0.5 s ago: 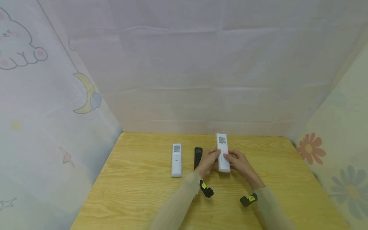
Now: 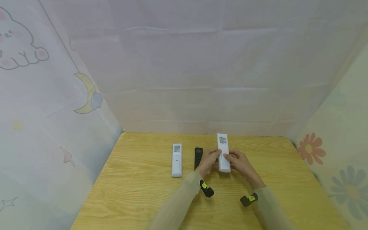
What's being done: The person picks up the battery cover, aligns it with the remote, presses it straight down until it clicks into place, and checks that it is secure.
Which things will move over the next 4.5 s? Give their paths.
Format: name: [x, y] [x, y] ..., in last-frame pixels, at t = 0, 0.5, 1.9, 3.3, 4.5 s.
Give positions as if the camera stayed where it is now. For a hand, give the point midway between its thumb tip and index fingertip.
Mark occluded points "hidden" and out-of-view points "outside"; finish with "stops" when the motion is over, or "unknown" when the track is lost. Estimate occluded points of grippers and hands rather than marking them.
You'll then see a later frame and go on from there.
white remote control: [224, 153] [224, 153] [225, 156] [225, 161] [225, 162]
left hand: [225, 150] [225, 150] [227, 155] [227, 162] [227, 164]
right hand: [229, 153] [229, 154] [231, 157] [232, 163] [232, 164]

